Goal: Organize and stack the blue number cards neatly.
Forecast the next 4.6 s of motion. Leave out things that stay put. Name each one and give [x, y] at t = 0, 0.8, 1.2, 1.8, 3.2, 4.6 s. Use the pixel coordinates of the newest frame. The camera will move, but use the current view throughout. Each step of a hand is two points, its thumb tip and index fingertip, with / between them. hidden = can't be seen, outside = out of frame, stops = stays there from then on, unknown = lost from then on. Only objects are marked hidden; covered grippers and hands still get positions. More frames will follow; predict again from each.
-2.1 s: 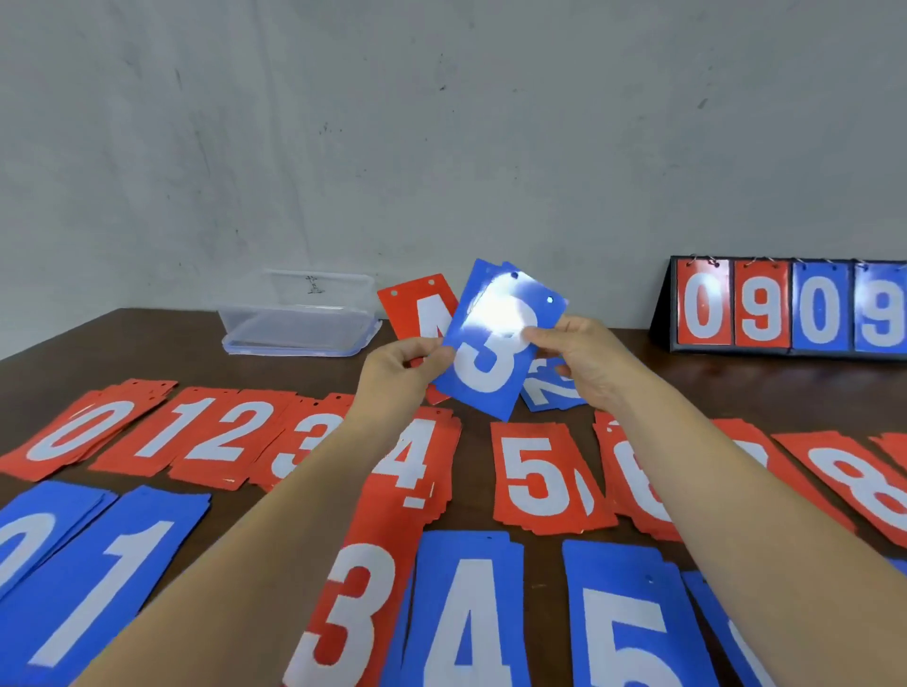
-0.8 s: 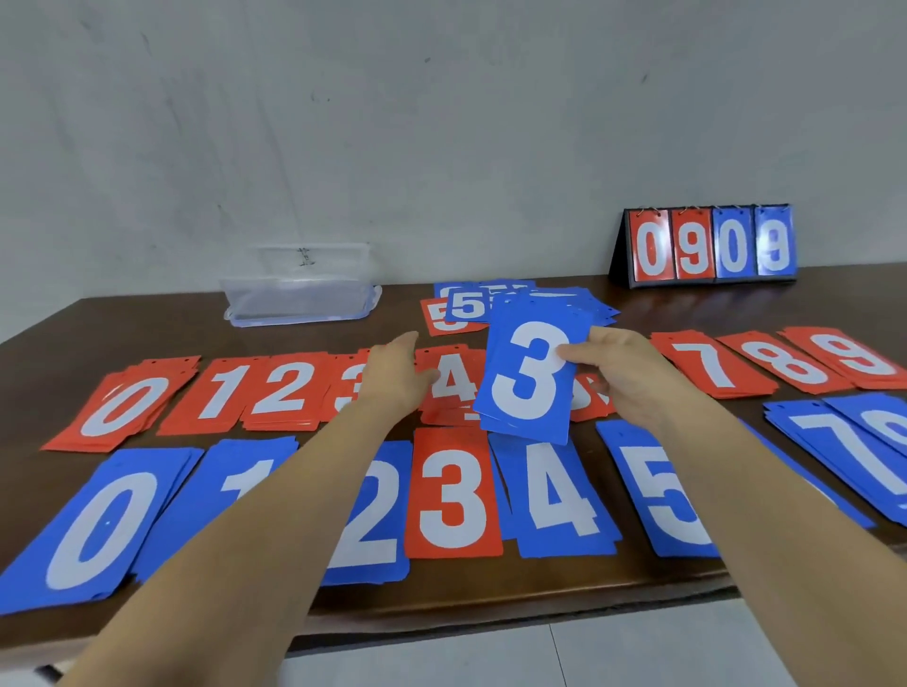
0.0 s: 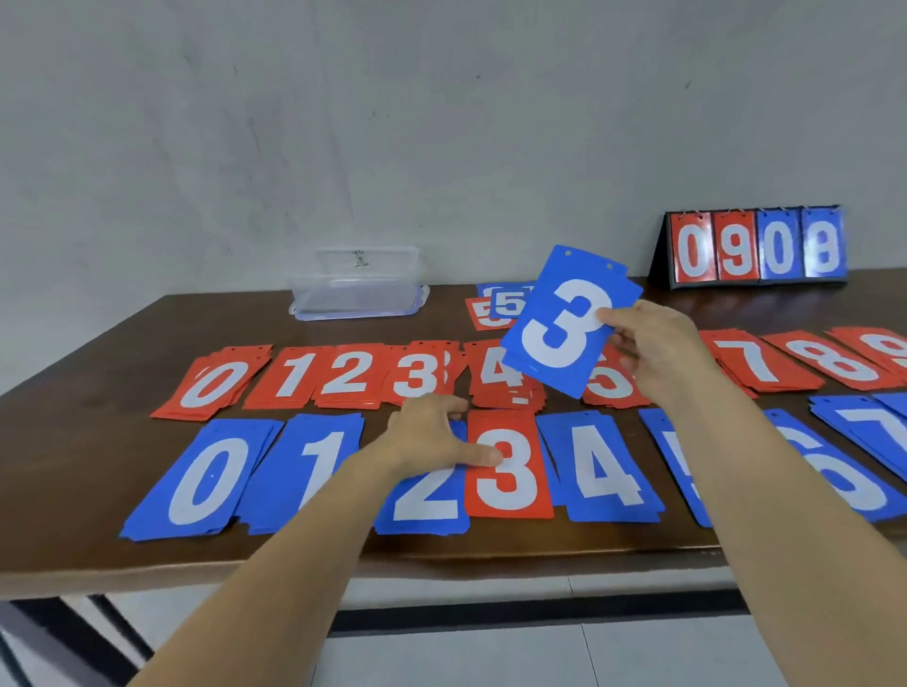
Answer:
stack of blue number 3 cards: [567, 322] [602, 357] [596, 354] [597, 343] [591, 372] [579, 361]
red number 3 card: [506, 466] [506, 468] [506, 462] [424, 362] [425, 371] hidden
bunch of red number 3 cards: hidden hidden hidden [503, 464] [497, 475] [408, 363]
left hand: [509, 455]/[472, 411] [510, 462]/[477, 407] [494, 425]/[484, 396] [387, 334]/[392, 335] [497, 453]/[472, 411] [389, 346]/[388, 339]
right hand: [598, 308]/[617, 312] [630, 340]/[655, 354] [623, 337]/[642, 350] [624, 329]/[638, 336] [615, 355]/[632, 366] [601, 344]/[618, 354]

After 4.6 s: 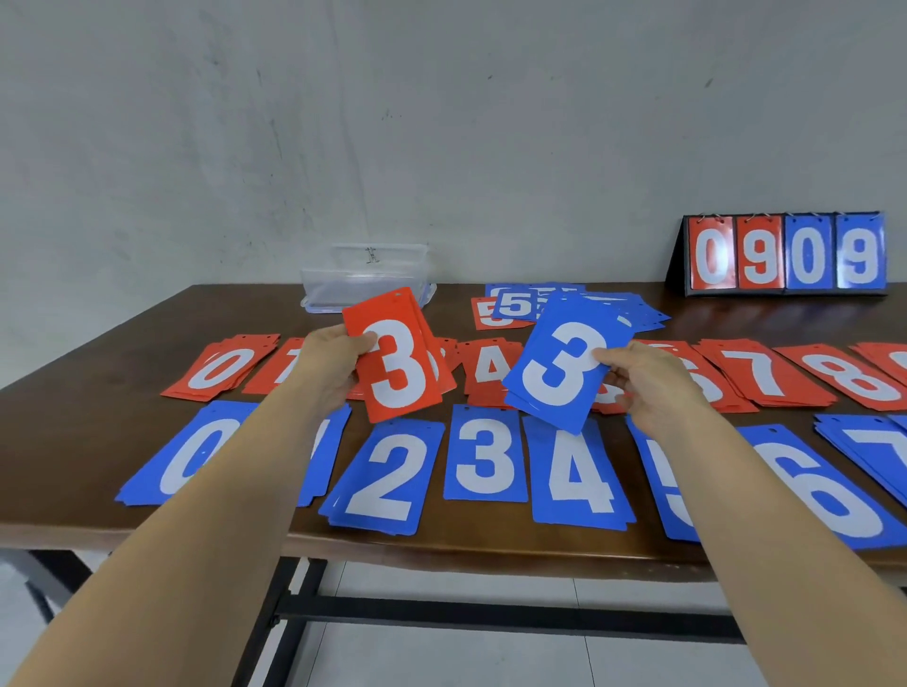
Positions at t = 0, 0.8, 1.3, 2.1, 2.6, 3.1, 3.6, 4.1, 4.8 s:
stack of blue number 3 cards: [565, 363] [543, 328] [531, 332] [503, 416] [490, 465] [501, 491] [491, 481] [479, 465] [479, 465]
bunch of red number 3 cards: [397, 357] [412, 353] stops
left hand: [376, 339]/[378, 332] [410, 333]/[405, 326] [418, 345]/[413, 317] [464, 391]/[460, 386] [476, 445]/[465, 398] [503, 457]/[487, 402] [496, 453]/[482, 397] [484, 402]/[472, 349] [517, 322]/[515, 303]
right hand: [588, 347]/[605, 357] [545, 304]/[557, 312] [536, 310]/[550, 315] [517, 388]/[521, 393] [507, 435]/[526, 421] [531, 439]/[537, 404] [485, 539]/[497, 430] [499, 436]/[517, 375] [577, 340]/[586, 319]

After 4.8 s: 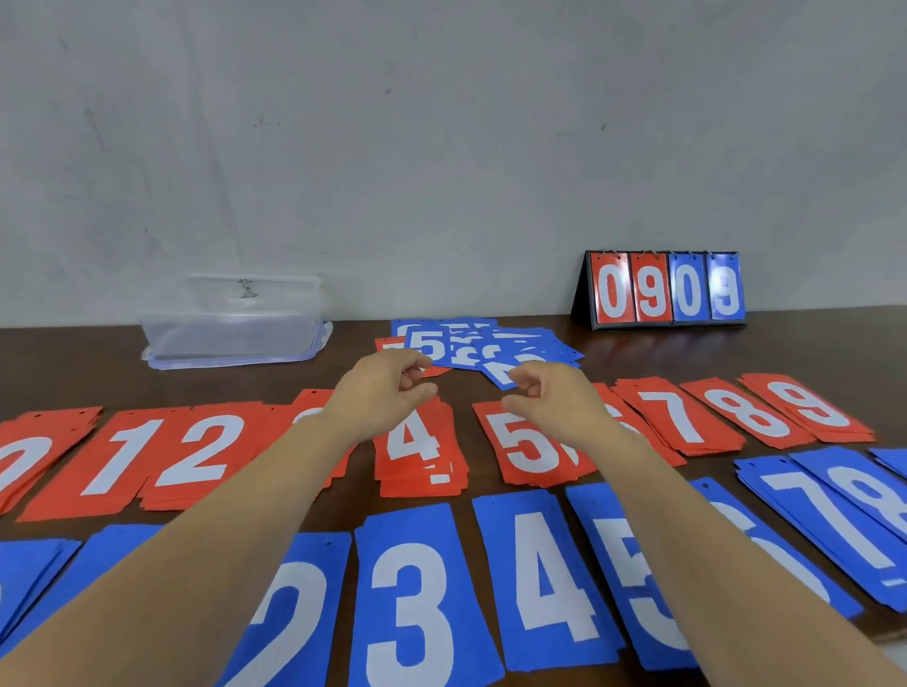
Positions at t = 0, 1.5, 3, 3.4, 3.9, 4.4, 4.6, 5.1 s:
blue number 2 card: [503, 373] [538, 348] [442, 327] [425, 329] [444, 312] [411, 321] stops
blue number 2 card: hidden hidden [520, 302] [516, 336] [478, 336] [445, 348] stops
blue number 2 card: hidden hidden [538, 341] [536, 361] [536, 361] [526, 362] stops
left hand: [433, 381]/[429, 356] [477, 351]/[469, 334] [445, 317]/[436, 321] [432, 318]/[415, 326] [470, 323]/[461, 326] [439, 335]/[422, 336] stops
right hand: [503, 399]/[509, 371] [570, 325]/[571, 329] [558, 279]/[559, 293] [544, 306]/[554, 324] [501, 293]/[502, 310] [511, 370]/[519, 337] [512, 371]/[520, 342] [519, 366]/[524, 353]

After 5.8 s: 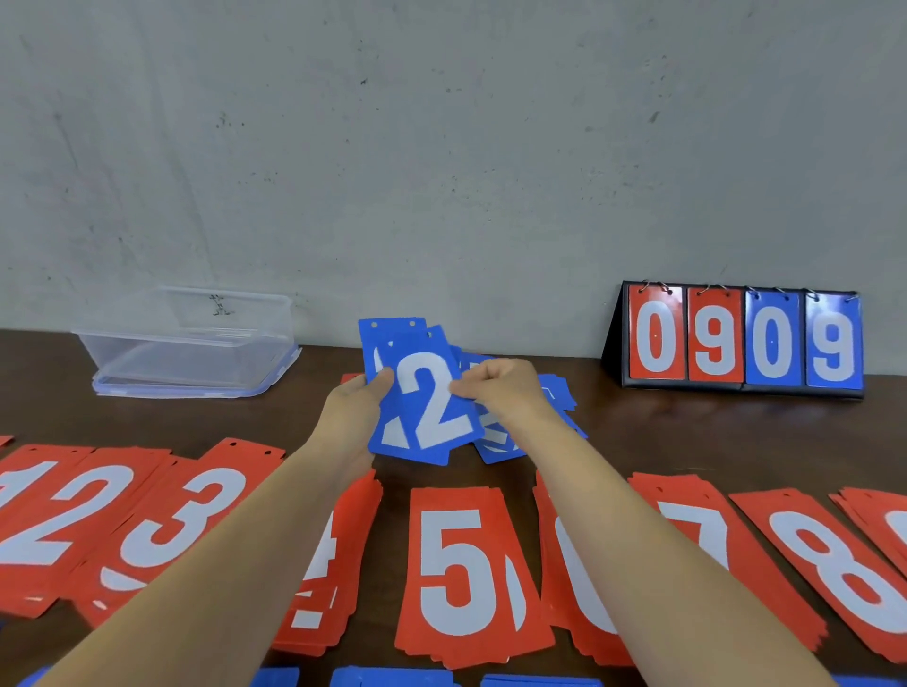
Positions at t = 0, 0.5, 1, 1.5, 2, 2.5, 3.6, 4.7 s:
blue number 2 card: [431, 397] [389, 397] [383, 400] [389, 359] hidden hidden hidden hidden
blue number 2 card: hidden [487, 414] [496, 403] [440, 393] [440, 390] [423, 367] [383, 359] [350, 358]
blue number 3 card: hidden [520, 423] [520, 423] [520, 423] [520, 423] [520, 423] [530, 351] [392, 362]
left hand: [394, 372]/[398, 376] [368, 377]/[365, 376] [364, 379]/[357, 379] [416, 363]/[418, 358] [436, 415]/[416, 375] [412, 387]/[406, 365] [379, 371]/[373, 363] [381, 372]/[369, 370]
right hand: [443, 388]/[456, 391] [480, 418]/[520, 381] [516, 376]/[527, 372] [449, 340]/[463, 347] [447, 405]/[436, 387] [466, 395]/[467, 397] [570, 321]/[575, 324] [506, 424]/[495, 403]

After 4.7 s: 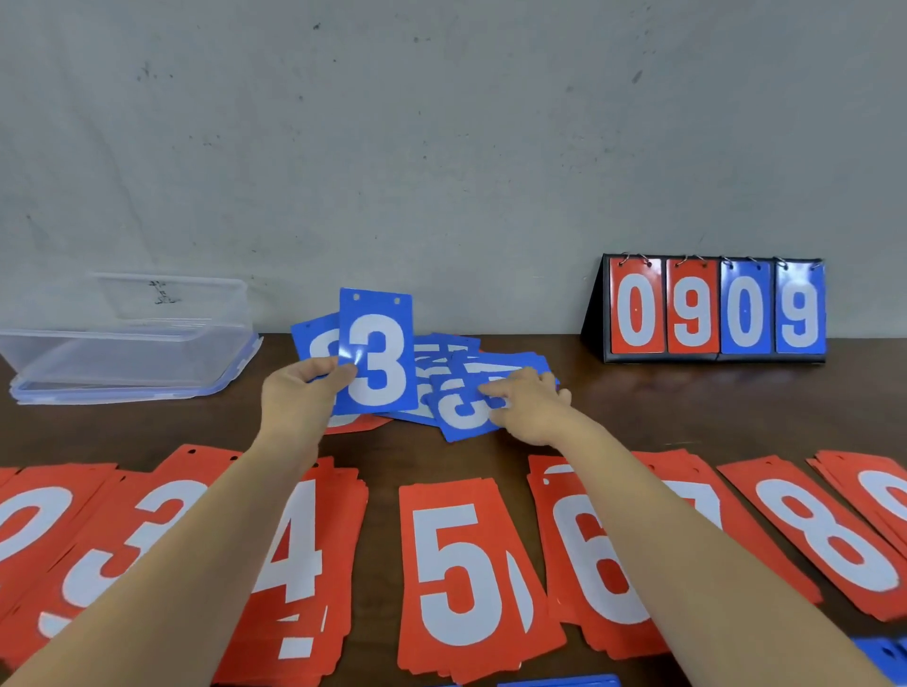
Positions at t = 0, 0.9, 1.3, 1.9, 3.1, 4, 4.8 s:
blue number 2 card: [320, 347] [326, 354] [358, 353] [333, 356] [359, 337] [395, 357] [136, 462]
blue number 3 card: [376, 354] [383, 372] [395, 350] hidden hidden hidden hidden
blue number 3 card: [475, 407] [488, 404] [440, 370] [393, 368] [402, 329] hidden hidden
blue number 3 card: hidden hidden [498, 390] [473, 399] [435, 386] [459, 383] [365, 466]
left hand: [356, 361]/[343, 359] [361, 370]/[347, 364] [386, 358]/[384, 364] [372, 364]/[363, 367] [398, 375]/[392, 374] [411, 401]/[403, 383] [137, 492]/[148, 446]
right hand: [493, 408]/[478, 386] [521, 386]/[537, 363] [454, 326]/[464, 326] [468, 401]/[540, 373] [455, 342]/[449, 335] [478, 383]/[484, 396] [383, 469]/[403, 459]

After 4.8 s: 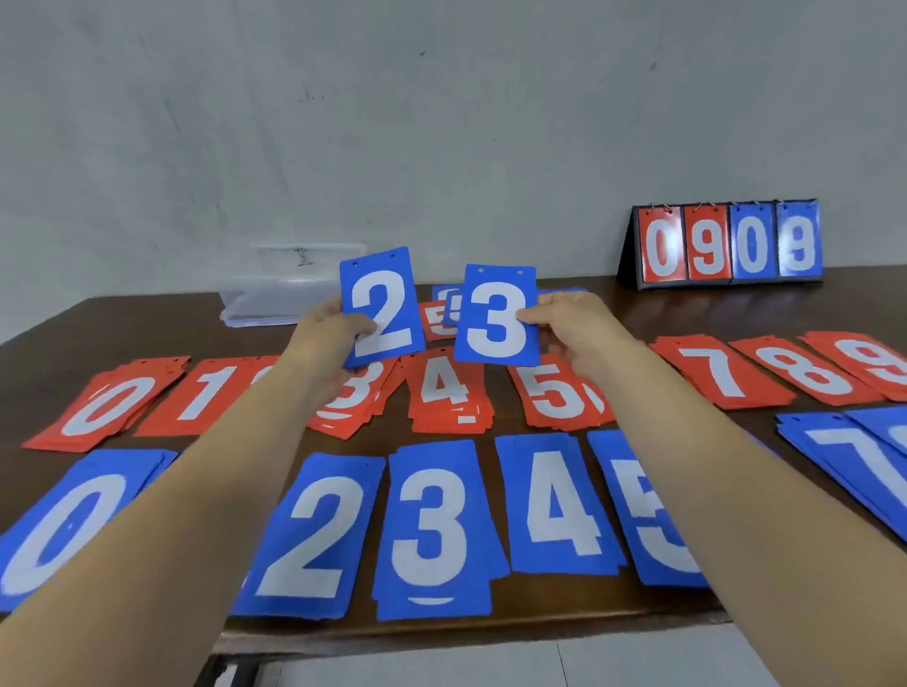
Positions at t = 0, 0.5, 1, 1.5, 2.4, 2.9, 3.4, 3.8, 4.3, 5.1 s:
blue number 2 card: [381, 307] [307, 418] [297, 459] [301, 492] [308, 536] [308, 536] [308, 536] [308, 536] hidden hidden
blue number 3 card: [497, 316] [441, 500] [449, 521] [445, 536] [445, 536] [445, 536] hidden hidden hidden hidden
left hand: [378, 327]/[375, 308] [307, 434]/[304, 404] [293, 475]/[287, 437] [261, 493]/[262, 461] [308, 466]/[301, 404] [418, 341]/[409, 299] [463, 310]/[450, 288] [448, 321]/[446, 328] [445, 326]/[436, 320] [442, 317]/[423, 318]
right hand: [511, 314]/[519, 313] [453, 488]/[462, 471] [466, 493]/[497, 466] [347, 488]/[366, 456] [370, 463]/[386, 412] [479, 339]/[484, 310] [526, 311]/[523, 295] [521, 319]/[526, 315] [500, 333]/[519, 305] [527, 314]/[531, 305]

